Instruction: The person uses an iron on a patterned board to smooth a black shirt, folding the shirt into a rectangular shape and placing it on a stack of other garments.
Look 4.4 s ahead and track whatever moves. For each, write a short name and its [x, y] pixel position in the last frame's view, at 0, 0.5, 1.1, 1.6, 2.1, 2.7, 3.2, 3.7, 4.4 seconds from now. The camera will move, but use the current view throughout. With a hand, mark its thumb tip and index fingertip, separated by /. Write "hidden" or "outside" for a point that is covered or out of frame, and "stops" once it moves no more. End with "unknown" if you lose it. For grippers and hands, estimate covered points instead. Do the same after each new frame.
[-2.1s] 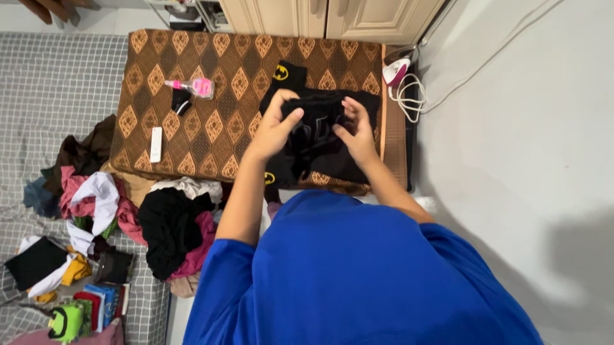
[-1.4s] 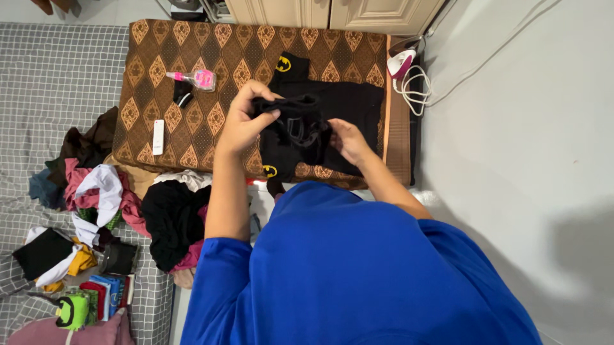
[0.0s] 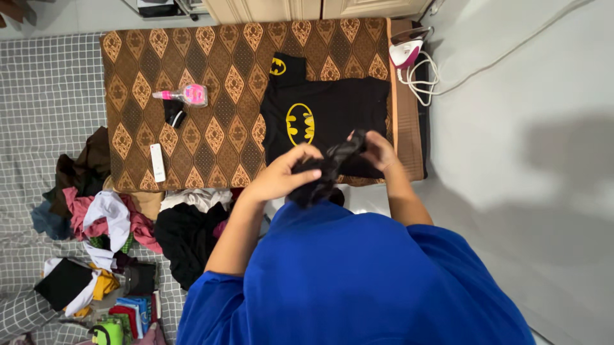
black shorts with gray line print: [324, 169] [312, 145] [320, 102] [332, 90] [332, 90] [332, 90] [332, 90] [332, 90] hidden
black Batman T-shirt: [326, 120] [326, 120] [326, 120] [324, 90] [334, 93] [334, 83] [331, 83] [328, 86] [325, 83]
left hand: [319, 173]/[320, 160] [277, 136]/[273, 122] [282, 125]/[271, 116] [280, 159]/[271, 163] [277, 140]/[276, 140] [288, 112]/[274, 90] [283, 123]/[282, 100] [283, 65]/[273, 63] [272, 99]/[266, 95]
right hand: [359, 142]/[348, 143] [346, 139]/[346, 136] [358, 112]/[372, 95] [367, 135]/[384, 121] [389, 134]/[393, 132] [375, 106]/[378, 97] [306, 119]/[313, 111] [365, 75]/[361, 59] [378, 106]/[379, 99]

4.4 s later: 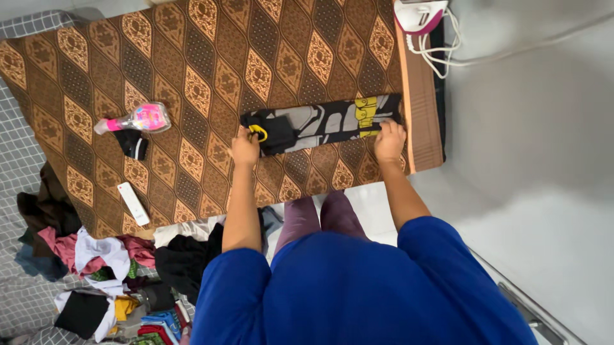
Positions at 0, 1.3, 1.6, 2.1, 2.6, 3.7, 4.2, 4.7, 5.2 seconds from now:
black Batman T-shirt: [321, 126] [286, 153] [296, 151] [295, 150] [300, 143] [300, 142] [274, 200] [256, 300] outside
left hand: [257, 135]/[249, 130] [300, 144]/[305, 137] [296, 140]/[292, 147] [301, 142]/[289, 135] [306, 138]/[316, 134] [284, 137]/[275, 145] [254, 204]/[261, 194] [238, 313]/[234, 294] outside
right hand: [381, 131]/[381, 123] [311, 156]/[314, 143] [302, 164]/[301, 148] [316, 146]/[322, 127] [313, 150]/[327, 130] [297, 144]/[310, 127] [286, 238]/[263, 236] outside outside

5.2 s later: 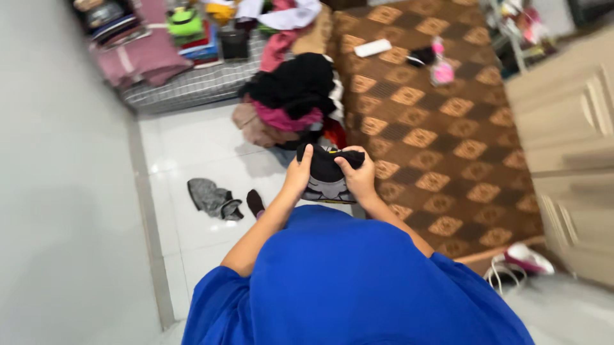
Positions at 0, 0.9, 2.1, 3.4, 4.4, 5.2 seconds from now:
black Batman T-shirt: [328, 173] [161, 113] [216, 40] [221, 45] [191, 85] [191, 85]
plain black shirt: [293, 84] [293, 84] [293, 84] [293, 84] [284, 126] [278, 148]
left hand: [309, 147]/[315, 153] [169, 125]/[186, 128] [212, 102]/[219, 109] [224, 116]/[226, 118] [225, 124]/[228, 125] [226, 123]/[231, 125]
right hand: [336, 159]/[344, 153] [199, 110]/[204, 111] [246, 55]/[253, 63] [222, 80]/[224, 67] [295, 131]/[299, 130] [308, 191]/[317, 178]

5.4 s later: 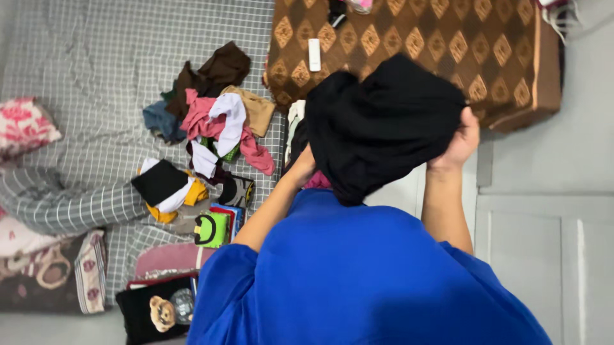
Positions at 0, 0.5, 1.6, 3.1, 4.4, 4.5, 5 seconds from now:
plain black shirt: [382, 125] [378, 96] [509, 82] [490, 28] [469, 18] [465, 13] [499, 15]
left hand: [325, 144]/[328, 134] [347, 80]/[374, 75] [473, 64]/[488, 52] outside outside outside outside
right hand: [466, 110]/[453, 93] [484, 111]/[490, 110] [580, 59]/[599, 63] [565, 66]/[544, 74] [489, 114]/[476, 108] [508, 86]/[508, 81] outside

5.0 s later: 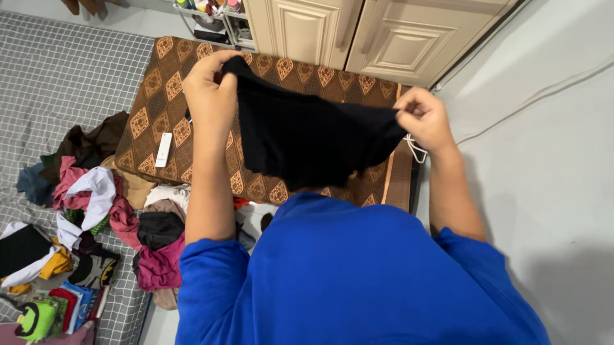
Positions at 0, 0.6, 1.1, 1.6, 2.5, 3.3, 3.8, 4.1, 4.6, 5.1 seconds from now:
plain black shirt: [309, 132] [326, 120] [360, 97] [365, 108] [375, 92] [308, 140] [314, 155] [318, 166] [316, 175] [319, 172]
left hand: [229, 71]/[234, 53] [228, 72]/[233, 59] [261, 54]/[261, 60] [249, 36]/[254, 29] [273, 11]/[281, 7] [263, 204]/[251, 210] [284, 223]/[278, 224] [276, 231]/[283, 234] [275, 247]/[276, 248] [274, 244]/[282, 255]
right hand: [399, 113]/[401, 109] [424, 87]/[427, 85] [511, 56]/[510, 54] [510, 103]/[541, 82] [394, 177]/[397, 165] [336, 182]/[334, 173] [378, 184]/[381, 191] [382, 192]/[372, 191] [371, 202]/[378, 208] [382, 191]/[376, 188]

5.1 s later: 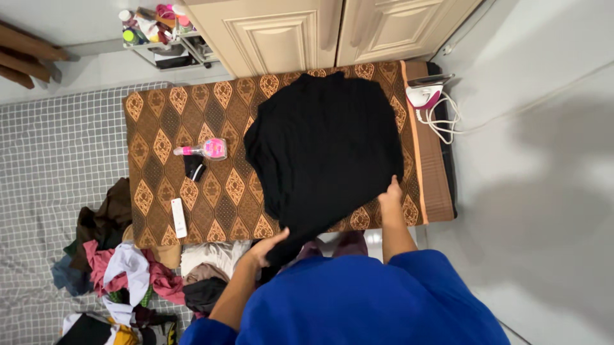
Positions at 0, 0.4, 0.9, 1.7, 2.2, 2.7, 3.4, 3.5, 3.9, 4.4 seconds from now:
plain black shirt: [324, 155] [317, 135] [299, 39] [347, 140] [355, 131] [377, 126] [389, 126] [390, 127] [391, 128] [399, 136]
white and magenta iron: [424, 95] [424, 95] [424, 95] [424, 95] [424, 95] [461, 8] [397, 118] [396, 114] [423, 34] [392, 94]
left hand: [285, 230]/[294, 240] [243, 163]/[261, 166] [162, 26]/[174, 5] [302, 216]/[304, 207] [322, 191]/[312, 179] [335, 165]/[327, 156] [311, 147]/[305, 150] [311, 148]/[305, 150] [317, 148]/[306, 146] [334, 103]/[329, 110]
right hand: [389, 170]/[383, 167] [394, 129]/[385, 124] [452, 13]/[443, 5] [405, 174]/[419, 167] [453, 150]/[466, 145] [475, 78]/[486, 74] [387, 172]/[398, 169] [385, 167]/[397, 166] [454, 100]/[471, 103] [394, 157]/[406, 155]

